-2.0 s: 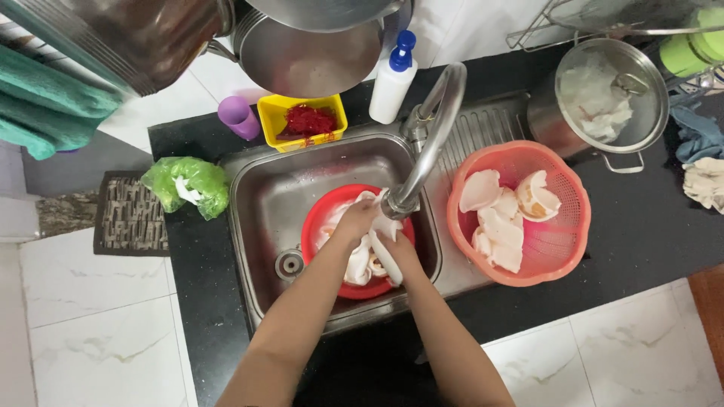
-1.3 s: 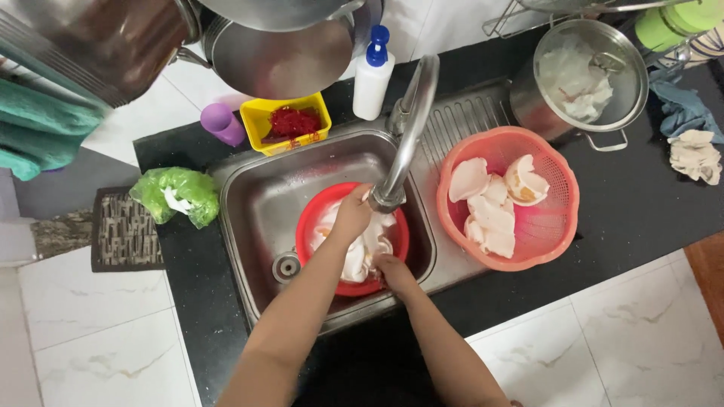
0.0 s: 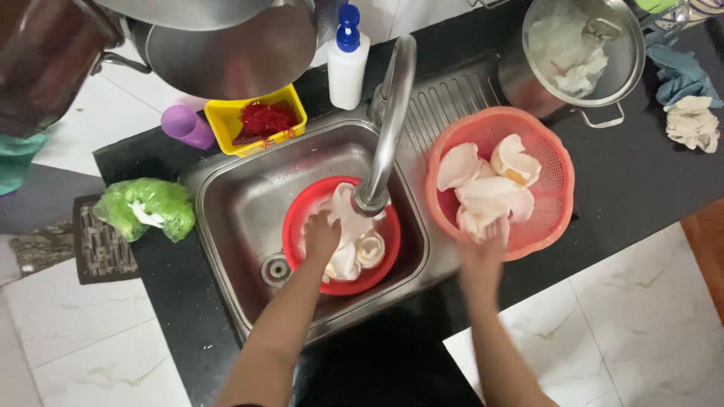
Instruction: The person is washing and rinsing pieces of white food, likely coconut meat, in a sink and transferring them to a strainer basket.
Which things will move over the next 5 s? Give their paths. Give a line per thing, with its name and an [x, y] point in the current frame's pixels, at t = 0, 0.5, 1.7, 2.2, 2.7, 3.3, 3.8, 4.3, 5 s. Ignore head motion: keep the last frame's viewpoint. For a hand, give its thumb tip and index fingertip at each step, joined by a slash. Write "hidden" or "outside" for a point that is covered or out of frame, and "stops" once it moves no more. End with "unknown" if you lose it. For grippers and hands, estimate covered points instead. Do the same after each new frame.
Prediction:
oval white coconut piece: hidden hidden [372, 222] [366, 217] [371, 221] [363, 224] [419, 192] [492, 187] [492, 187]
small white coconut piece: hidden hidden hidden hidden hidden hidden hidden [343, 250] [363, 215]
left hand: [338, 219]/[327, 213] [342, 206]/[339, 201] [360, 210]/[364, 198] [363, 228]/[353, 213] [366, 222]/[368, 210] [358, 211]/[356, 205] [366, 212]/[361, 199] [365, 263]/[348, 252] [360, 212]/[355, 200]
right hand: [462, 244]/[501, 219] [395, 268]/[400, 245] [369, 229]/[374, 221] [381, 224]/[379, 214] [394, 206]/[367, 219] [362, 208]/[357, 212] [419, 198]/[432, 181] [473, 210]/[459, 203] [363, 219]/[367, 208]

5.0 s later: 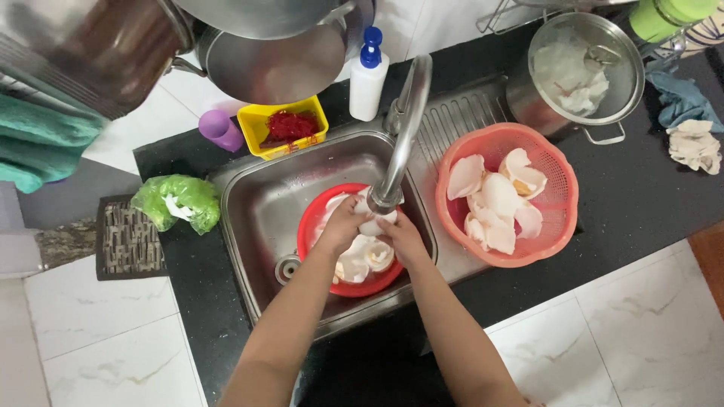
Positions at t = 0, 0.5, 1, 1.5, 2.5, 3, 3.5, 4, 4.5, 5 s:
small white coconut piece: [374, 218] [372, 213] [391, 222] [398, 233] [377, 221] [461, 206] stops
thin white coconut piece: hidden hidden hidden hidden hidden hidden hidden hidden [361, 227] [370, 207]
left hand: [372, 213]/[368, 203] [359, 199]/[355, 198] [391, 228]/[385, 215] [391, 211]/[383, 197] [361, 243]/[358, 221] [320, 307]/[322, 283] [346, 308]/[335, 292] [347, 305]/[336, 293] stops
right hand: [375, 220]/[379, 211] [362, 222]/[369, 212] [397, 207]/[391, 213] [388, 211]/[384, 209] [393, 224]/[391, 218] [477, 220]/[470, 216] [421, 274]/[411, 247] [372, 221]/[374, 209] [364, 228]/[365, 215] [357, 212]/[359, 203]

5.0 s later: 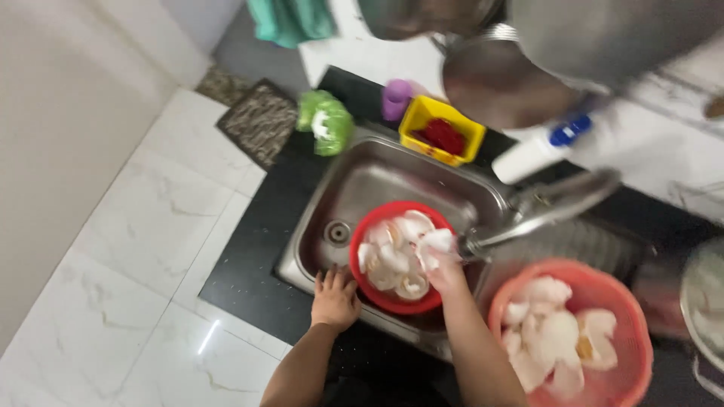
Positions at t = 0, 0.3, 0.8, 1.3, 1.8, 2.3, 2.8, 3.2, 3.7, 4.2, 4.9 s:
thin white coconut piece: [436, 246] [430, 258] [440, 253] [437, 256] [435, 258] [435, 254] [438, 258] [456, 260] [596, 337] stops
rounded white coconut piece: hidden hidden hidden hidden hidden hidden hidden hidden hidden [403, 271] [433, 258]
left hand: [357, 296]/[355, 284] [353, 301]/[353, 286] [355, 303]/[355, 289] [356, 301]/[355, 291] [356, 302]/[356, 291] [356, 301]/[357, 291] [356, 301]/[355, 293] [356, 301]/[355, 293] [390, 288]/[398, 270] [416, 272]/[417, 272] [429, 235]/[429, 237]
right hand: [424, 241]/[430, 236] [431, 243]/[426, 244] [438, 241]/[432, 248] [437, 247]/[430, 246] [427, 254]/[421, 248] [430, 256]/[437, 243] [440, 260]/[432, 240] [464, 267]/[458, 255] [592, 334]/[634, 341] [494, 328]/[500, 313] [446, 256]/[442, 251]

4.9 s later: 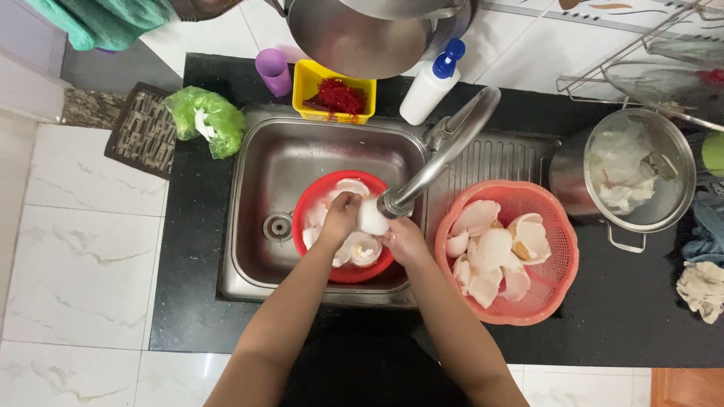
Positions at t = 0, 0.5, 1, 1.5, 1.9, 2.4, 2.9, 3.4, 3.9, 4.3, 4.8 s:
rounded white coconut piece: [372, 216] [378, 229] [390, 229] [372, 232] [435, 205] [509, 210] stops
cupped white coconut piece: hidden hidden hidden hidden hidden hidden [351, 217] [362, 207] [378, 232] [389, 232] [378, 230]
left hand: [358, 197]/[360, 198] [394, 225]/[388, 201] [387, 214]/[388, 208] [368, 212]/[371, 197] [339, 231]/[335, 216] [346, 211]/[349, 189] [354, 231]/[365, 223] [367, 224]/[363, 198] [380, 212]/[375, 196] [379, 215]/[376, 212] [371, 215]/[371, 205]
right hand: [381, 212]/[377, 207] [395, 210]/[392, 219] [384, 219]/[378, 218] [371, 211]/[369, 206] [438, 210]/[440, 193] [514, 251]/[496, 244] [431, 267]/[436, 254] [379, 216]/[391, 204] [386, 222]/[390, 220] [394, 228]/[401, 225] [388, 214]/[394, 210]

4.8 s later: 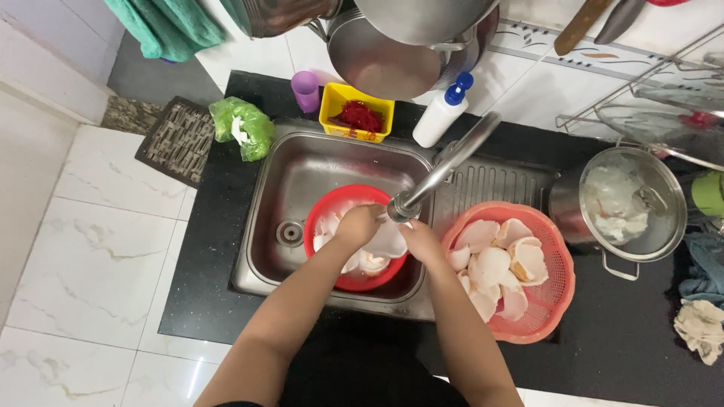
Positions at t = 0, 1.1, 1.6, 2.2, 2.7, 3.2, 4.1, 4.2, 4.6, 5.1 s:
cupped white coconut piece: [387, 237] [387, 234] [401, 230] [393, 240] [393, 233] [378, 206] [387, 228] [379, 216] [382, 217] [498, 260]
left hand: [382, 222]/[383, 214] [380, 222]/[385, 212] [393, 231]/[389, 221] [384, 247]/[394, 229] [379, 216]/[384, 230] [395, 241]/[396, 238] [383, 239]/[372, 205] [378, 228]/[367, 206] [364, 229]/[360, 219] [333, 234]/[336, 213]
right hand: [398, 223]/[404, 221] [397, 224]/[397, 217] [406, 233]/[403, 217] [397, 210]/[382, 213] [406, 215]/[393, 208] [402, 212]/[387, 214] [386, 228]/[391, 221] [389, 231]/[392, 229] [410, 226]/[407, 212] [497, 270]/[493, 263]

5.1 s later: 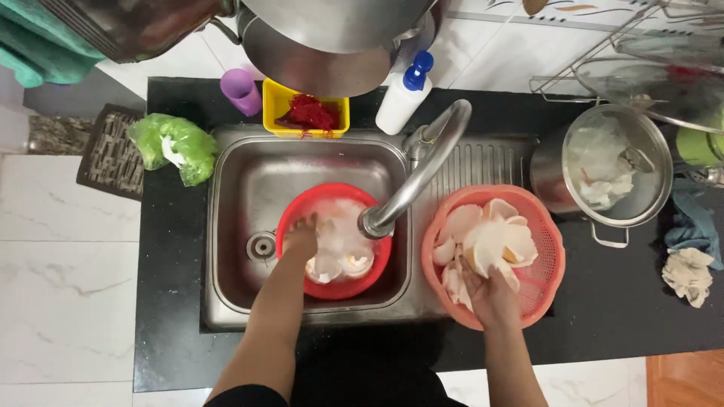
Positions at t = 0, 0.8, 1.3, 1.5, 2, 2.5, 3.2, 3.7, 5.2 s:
cupped white coconut piece: [489, 245] [469, 221] stops
white coconut piece with tan patch: hidden [337, 231] [363, 240] [368, 245] [376, 251] [367, 237] [355, 229] [482, 255] [509, 293]
curled white coconut piece: hidden hidden hidden hidden hidden hidden hidden [323, 240] [372, 246]
left hand: [312, 240]/[312, 217] [339, 229]/[339, 228] [357, 229]/[357, 219] [366, 238]/[363, 228] [375, 234]/[377, 219] [352, 202]/[355, 204] [335, 219]/[340, 217] [326, 270]/[333, 256] [372, 243]/[363, 230]
right hand: [489, 262]/[484, 254] [379, 271]/[387, 252] [355, 232]/[360, 230] [372, 227]/[371, 238] [371, 242]/[369, 244] [372, 234]/[359, 231] [348, 224]/[367, 218] [516, 251]/[503, 246] [376, 230]/[374, 229]

